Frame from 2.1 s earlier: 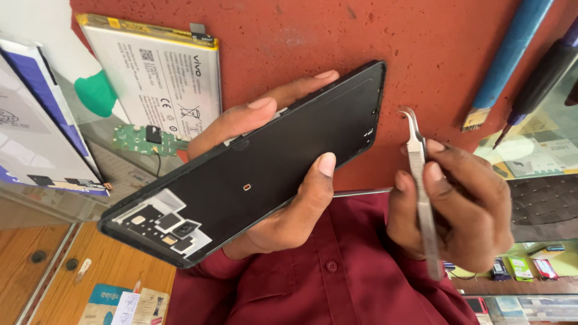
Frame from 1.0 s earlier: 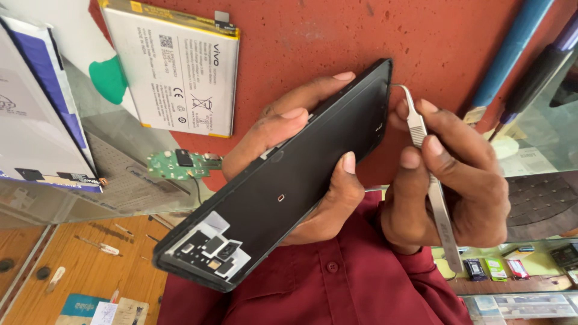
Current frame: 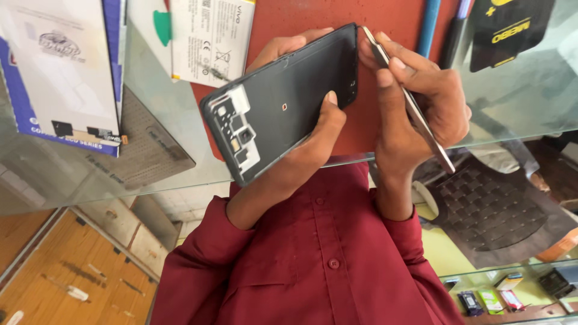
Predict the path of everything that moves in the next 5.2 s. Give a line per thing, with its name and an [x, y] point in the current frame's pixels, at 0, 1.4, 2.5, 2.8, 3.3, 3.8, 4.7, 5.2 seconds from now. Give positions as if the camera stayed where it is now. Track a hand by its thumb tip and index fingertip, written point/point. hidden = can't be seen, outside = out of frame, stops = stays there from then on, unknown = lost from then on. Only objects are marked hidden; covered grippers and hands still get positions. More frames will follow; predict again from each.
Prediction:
black phone frame: [284, 101] [293, 99] [295, 96] [297, 93] [298, 95] [296, 92] [278, 94] [288, 90]
curved metal tweezers: [408, 99] [436, 92] [418, 102] [439, 92] [423, 96] [398, 115] hidden hidden
black and purple screwdriver: [455, 38] [455, 38] [455, 38] [455, 38] [455, 38] [455, 38] [558, 165] [490, 31]
left hand: [331, 96]/[307, 49] [336, 92]/[309, 44] [339, 91]/[306, 42] [340, 91]/[308, 40] [339, 91]/[306, 43] [340, 90]/[310, 43] [326, 91]/[300, 47] [333, 87]/[305, 34]
right hand: [386, 61]/[396, 72] [399, 52]/[409, 62] [388, 58]/[395, 74] [406, 54]/[415, 60] [395, 54]/[408, 56] [372, 69]/[379, 73] [555, 132]/[537, 129] [460, 13]/[495, 11]

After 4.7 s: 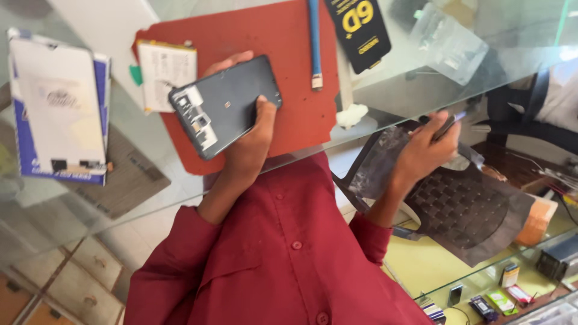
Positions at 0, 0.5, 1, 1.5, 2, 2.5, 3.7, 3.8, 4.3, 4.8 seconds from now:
black phone frame: [226, 105] [233, 102] [233, 103] [233, 102] [234, 101] [237, 101] [253, 112] [253, 112] [248, 108] [236, 107]
curved metal tweezers: hidden hidden hidden hidden [352, 31] [364, 77] [289, 45] [288, 44] [296, 47] [307, 63]
black and purple screwdriver: [446, 126] [335, 35] [361, 37] [358, 29] [355, 21] stops
black and yellow 6D screen protector card: [359, 25] [359, 25] [359, 25] outside [388, 3] stops
left hand: [261, 100]/[232, 69] [266, 97]/[234, 62] [265, 97]/[235, 61] [265, 96]/[234, 61] [265, 96]/[235, 60] [267, 95]/[235, 60] [278, 103]/[247, 69] [277, 103]/[247, 69] [274, 101]/[237, 68] [266, 97]/[226, 61]
right hand: [436, 105]/[429, 108] [326, 36]/[344, 31] [349, 39]/[360, 33] [366, 13]/[379, 4] [342, 28]/[355, 27] [392, 60]/[378, 74] [279, 52]/[287, 58] [278, 51]/[284, 55] [285, 53]/[287, 57] [331, 66]/[325, 83]

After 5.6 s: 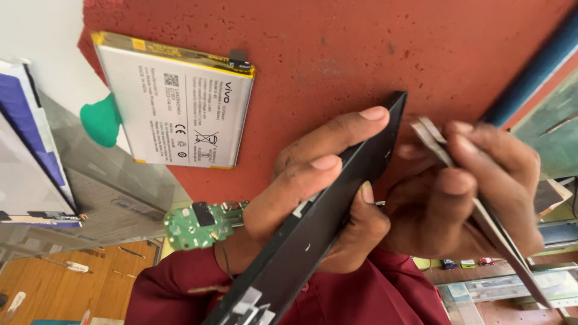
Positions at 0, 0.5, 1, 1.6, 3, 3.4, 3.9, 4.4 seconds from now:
black phone frame: [307, 230] [311, 227] [307, 229] [309, 230] [305, 233] [293, 215] [281, 185] [322, 173]
curved metal tweezers: [479, 209] [488, 194] [486, 211] [488, 192] [492, 201] [467, 236] [420, 235] [478, 266]
left hand: [366, 173]/[323, 162] [371, 168]/[326, 161] [369, 170]/[325, 159] [371, 171]/[329, 164] [367, 165]/[326, 162] [357, 184]/[309, 154] [341, 185]/[314, 152] [395, 194]/[367, 151]
right hand: [461, 169]/[475, 144] [477, 152]/[467, 143] [471, 146]/[454, 141] [478, 151]/[464, 138] [487, 159]/[469, 152] [440, 174]/[463, 171] [436, 181]/[458, 196] [452, 228]/[452, 203]

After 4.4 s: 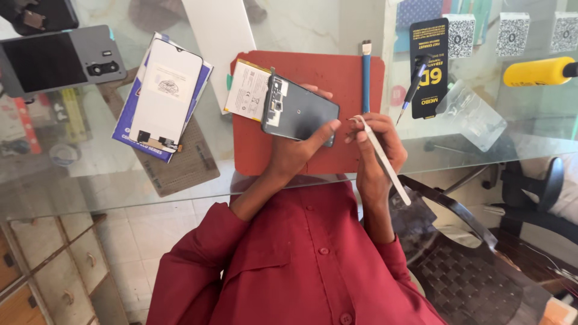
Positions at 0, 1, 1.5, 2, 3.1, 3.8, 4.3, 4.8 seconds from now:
black phone frame: [300, 111] [290, 111] [301, 76] [306, 70] [313, 68] [313, 71] [315, 70] [321, 71]
curved metal tweezers: [384, 160] [380, 173] [380, 159] [369, 146] [372, 144] [369, 140] [364, 149] [362, 151]
left hand: [334, 125]/[314, 92] [314, 107]/[303, 85] [320, 86]/[286, 66] [318, 85]/[289, 64] [320, 78]/[296, 50] [322, 78]/[298, 55] [322, 76]/[303, 62] [326, 73]/[312, 63]
right hand: [360, 131]/[358, 124] [370, 147]/[375, 136] [373, 138]/[370, 124] [358, 133]/[362, 130] [360, 128]/[367, 130] [356, 124]/[358, 129] [354, 128]/[355, 135] [351, 130]/[356, 135]

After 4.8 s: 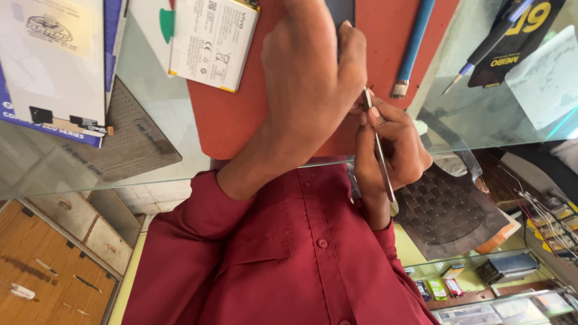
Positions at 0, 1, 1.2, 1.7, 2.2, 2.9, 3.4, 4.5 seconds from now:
black phone frame: [340, 11] outside [331, 0] outside outside outside stops
curved metal tweezers: [378, 146] [377, 138] [380, 134] [372, 135] [379, 142] [388, 123] [386, 137] [386, 135]
left hand: [348, 15]/outside [343, 19]/outside [343, 20]/outside [343, 21]/outside [340, 23]/outside stops
right hand: [369, 110]/[374, 121] [370, 100]/[371, 107] [370, 101]/[374, 112] [364, 101]/[366, 112] [368, 103]/[372, 115] [376, 98]/[379, 108] [372, 101]/[377, 114] [376, 112]/[385, 117]

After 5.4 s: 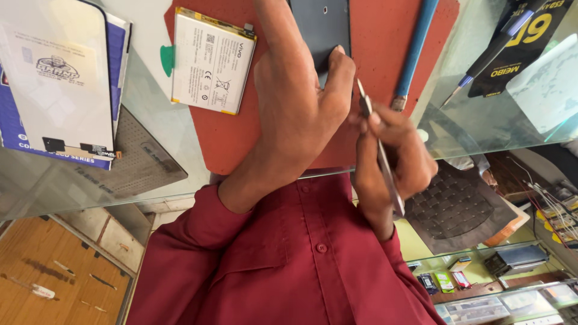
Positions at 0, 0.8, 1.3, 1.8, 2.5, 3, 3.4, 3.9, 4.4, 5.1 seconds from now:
curved metal tweezers: [380, 147] [381, 157] [386, 129] [388, 140] [388, 140] [380, 124] [386, 135] [383, 135] [377, 124] [371, 119]
right hand: [369, 114]/[372, 125] [367, 119]/[371, 132] [373, 109]/[375, 117] [374, 93]/[375, 105] [372, 92]/[374, 103] [369, 95]/[371, 109] [375, 107]/[384, 115] [371, 106]/[378, 114] [366, 98]/[372, 106] [363, 90]/[371, 105]

